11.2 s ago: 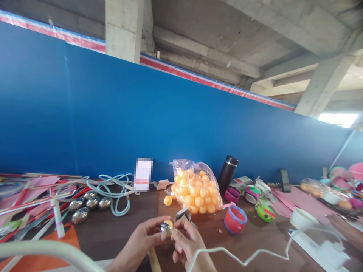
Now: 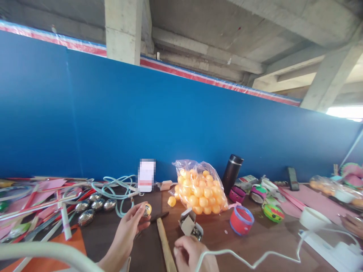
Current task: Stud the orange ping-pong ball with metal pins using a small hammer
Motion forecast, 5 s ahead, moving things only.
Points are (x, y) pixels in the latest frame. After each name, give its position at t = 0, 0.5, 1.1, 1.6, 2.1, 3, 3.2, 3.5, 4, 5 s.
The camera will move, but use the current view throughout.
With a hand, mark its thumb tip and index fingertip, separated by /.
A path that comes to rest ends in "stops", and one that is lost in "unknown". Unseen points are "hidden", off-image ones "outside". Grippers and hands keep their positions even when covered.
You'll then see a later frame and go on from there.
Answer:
orange ping-pong ball studded with metal pins: (146, 209) (147, 210) (147, 210) (150, 211) (172, 230) stops
small metal pin: hidden hidden hidden (192, 224) (184, 228) (180, 234) (179, 234) (178, 234) hidden hidden
left hand: (146, 206)/(147, 203) (147, 206)/(148, 204) (148, 207)/(148, 204) (149, 206)/(151, 204) (170, 223)/(175, 221) stops
right hand: (185, 245)/(180, 246) (202, 235)/(198, 240) (199, 237)/(195, 241) (194, 226)/(195, 231) (187, 225)/(185, 234) (180, 233)/(182, 234) (178, 233)/(180, 235) (178, 233)/(179, 234) (179, 232)/(181, 238) (178, 231)/(178, 241)

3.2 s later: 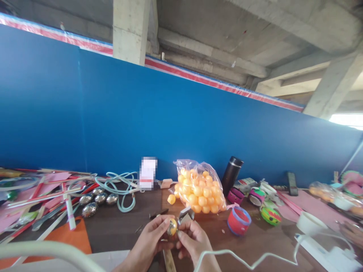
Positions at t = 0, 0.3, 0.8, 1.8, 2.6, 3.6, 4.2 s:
right hand: (177, 229)/(179, 231) (177, 228)/(178, 230) (178, 228)/(180, 234) (177, 227)/(176, 236) (178, 226)/(177, 238) (178, 226)/(177, 239) (176, 226)/(177, 226)

